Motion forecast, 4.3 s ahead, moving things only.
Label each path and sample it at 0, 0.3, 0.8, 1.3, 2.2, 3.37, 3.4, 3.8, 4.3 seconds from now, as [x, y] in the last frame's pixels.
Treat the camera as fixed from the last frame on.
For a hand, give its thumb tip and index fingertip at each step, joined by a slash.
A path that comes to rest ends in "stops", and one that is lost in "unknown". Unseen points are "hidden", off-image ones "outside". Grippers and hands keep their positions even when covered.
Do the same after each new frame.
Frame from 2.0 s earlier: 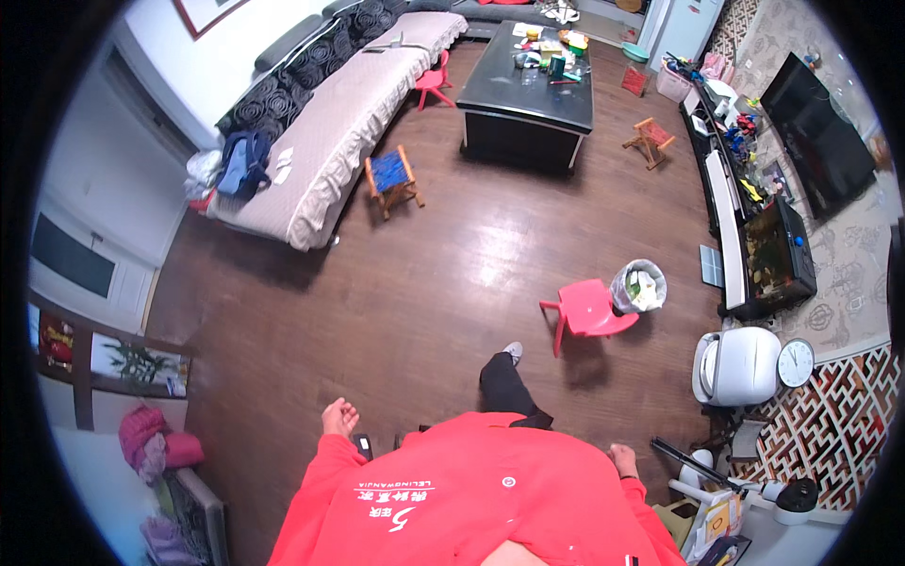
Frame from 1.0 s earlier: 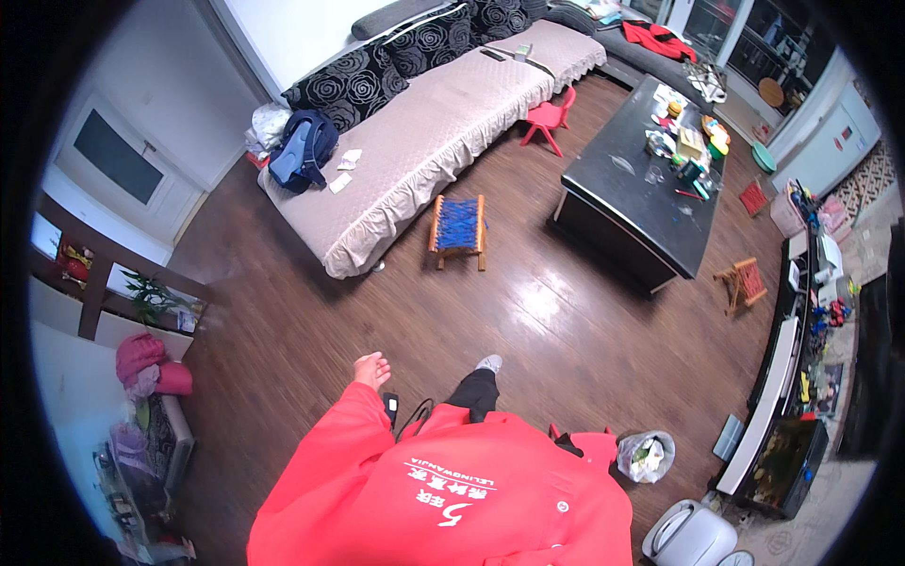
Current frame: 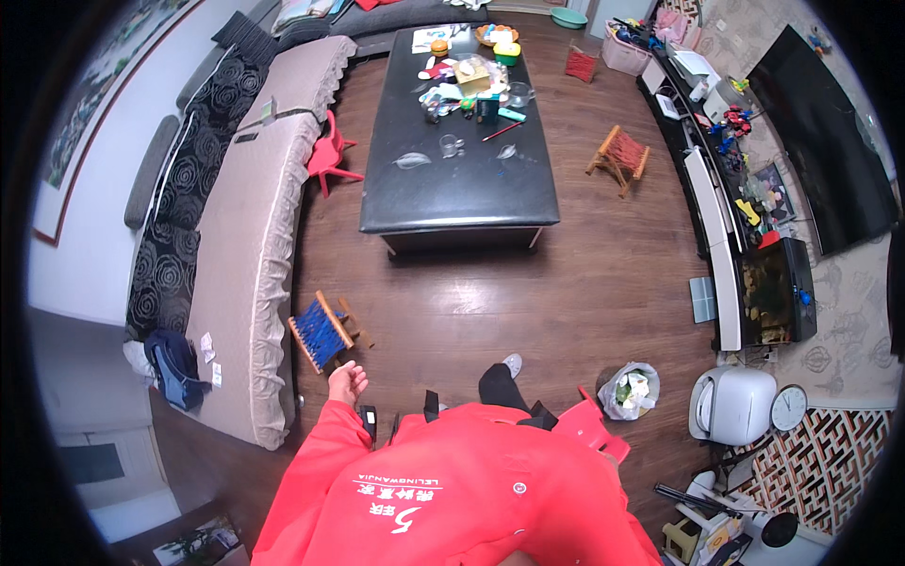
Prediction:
left hand: [350, 366]/[353, 362] [390, 311]/[390, 310] [418, 250]/[420, 253] [475, 168]/[475, 171] [478, 117]/[473, 130] [472, 138]/[464, 149] [471, 139]/[463, 150] [463, 139]/[451, 150] [459, 149]/[453, 158]
right hand: [595, 451]/[591, 458] [638, 386]/[634, 388] [648, 377]/[646, 383] [685, 306]/[683, 311] [701, 210]/[701, 214] [688, 141]/[689, 148] stops

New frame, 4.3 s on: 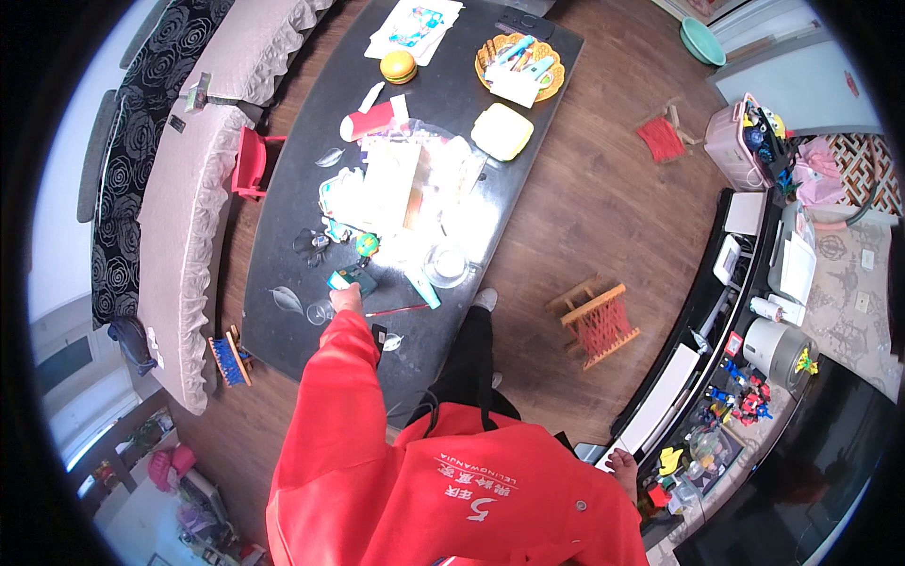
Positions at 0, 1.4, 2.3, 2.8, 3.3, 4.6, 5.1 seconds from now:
left hand: [353, 282]/[345, 289] [347, 296]/[327, 307] [348, 269]/[339, 265] [353, 273]/[355, 266] [351, 256]/[357, 268] [436, 227]/[434, 228] [502, 259]/[498, 256]
right hand: [613, 454]/[614, 450] [607, 447]/[607, 443] [602, 431]/[601, 428] [607, 426]/[602, 426] [566, 459]/[563, 456] [551, 454]/[546, 452] [546, 532]/[545, 532]

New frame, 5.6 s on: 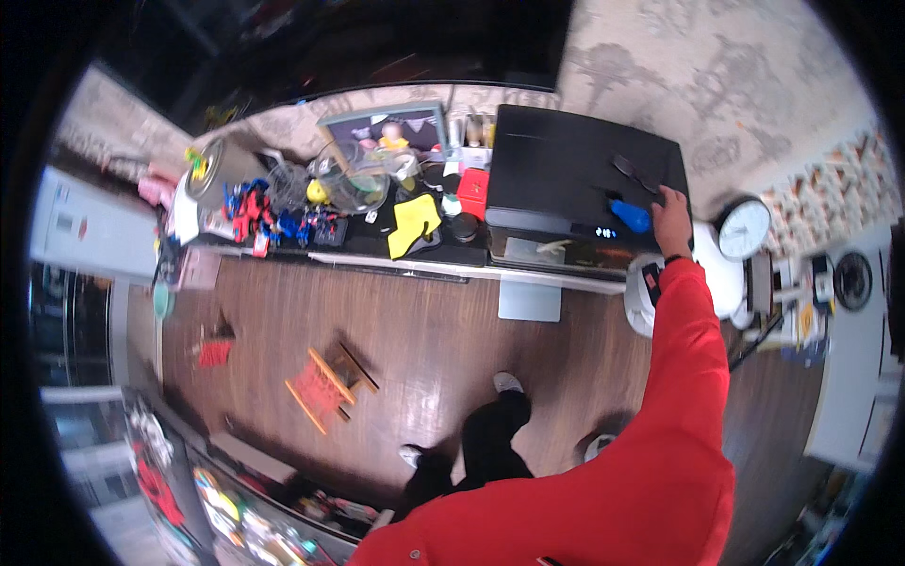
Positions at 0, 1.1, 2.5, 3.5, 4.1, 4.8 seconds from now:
purple-framed eyeglasses: [636, 175] [253, 518] [173, 458] [135, 435] [140, 442] [128, 400]
orange wooden folding stool with red woven seat: [322, 389] [322, 389] [322, 389] [322, 389] [322, 389] [167, 396]
left hand: [305, 517]/[311, 519] [265, 508]/[279, 504] [189, 468]/[192, 467] [144, 447]/[148, 445] [157, 444]/[158, 441] [152, 404]/[154, 401]
right hand: [656, 205]/[663, 187] [279, 485]/[278, 481] [232, 373]/[238, 369] [158, 336]/[161, 333] [139, 379]/[142, 375] [166, 398]/[169, 397]

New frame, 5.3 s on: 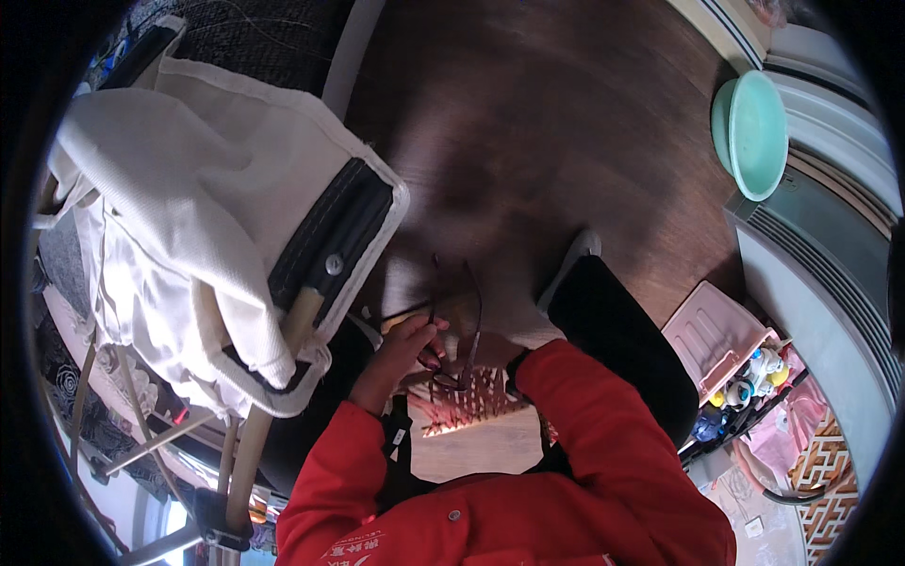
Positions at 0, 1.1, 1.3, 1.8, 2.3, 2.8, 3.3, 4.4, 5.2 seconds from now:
purple-framed eyeglasses: [444, 371] [469, 402] [464, 482] outside outside hidden hidden hidden hidden
orange wooden folding stool with red woven seat: [467, 396] [455, 362] stops
sewing needle with white thread: hidden hidden hidden hidden hidden hidden hidden [245, 313] [223, 372]
left hand: [434, 326]/[446, 327] [409, 413]/[424, 394] [381, 493]/[391, 472] outside outside outside [313, 413]/[333, 377] [237, 312]/[234, 277] [243, 299]/[242, 267]
right hand: [463, 374]/[470, 362] [567, 398]/[519, 360] [554, 509]/[515, 473] outside outside outside [394, 498]/[382, 494] [220, 319]/[222, 290] [208, 378]/[204, 357]

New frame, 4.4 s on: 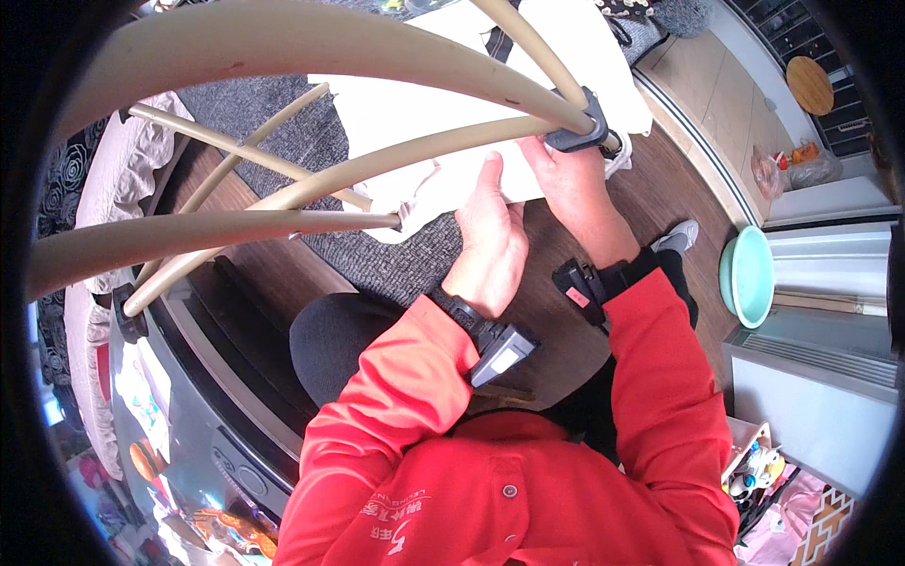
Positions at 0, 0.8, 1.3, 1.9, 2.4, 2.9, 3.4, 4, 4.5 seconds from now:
sewing needle with white thread: [529, 147] [512, 144] [669, 254] [613, 250] [753, 225] [589, 227] [527, 152] stops
right hand: [519, 133]/[529, 127] [518, 129]/[519, 123] [703, 237]/[696, 238] [633, 231]/[629, 233] [758, 224]/[755, 220] [601, 237]/[608, 231] [532, 147]/[536, 136] [537, 155]/[534, 143] [540, 162]/[535, 150]

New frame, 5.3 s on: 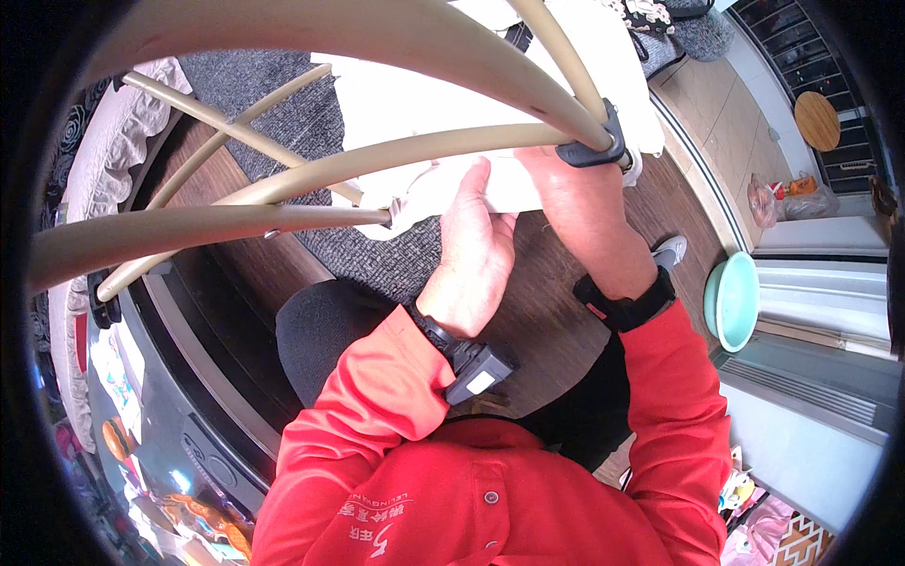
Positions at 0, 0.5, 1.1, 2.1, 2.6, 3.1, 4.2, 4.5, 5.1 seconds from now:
sewing needle with white thread: [518, 156] hidden hidden hidden hidden hidden hidden [558, 219] [558, 219]
right hand: [530, 146]/[536, 133] [522, 141]/[521, 132] [520, 144]/[510, 124] [514, 142]/[513, 128] [515, 142]/[507, 130] [512, 147]/[517, 146] [520, 145]/[524, 133] [535, 280]/[533, 259] [511, 178]/[514, 161]

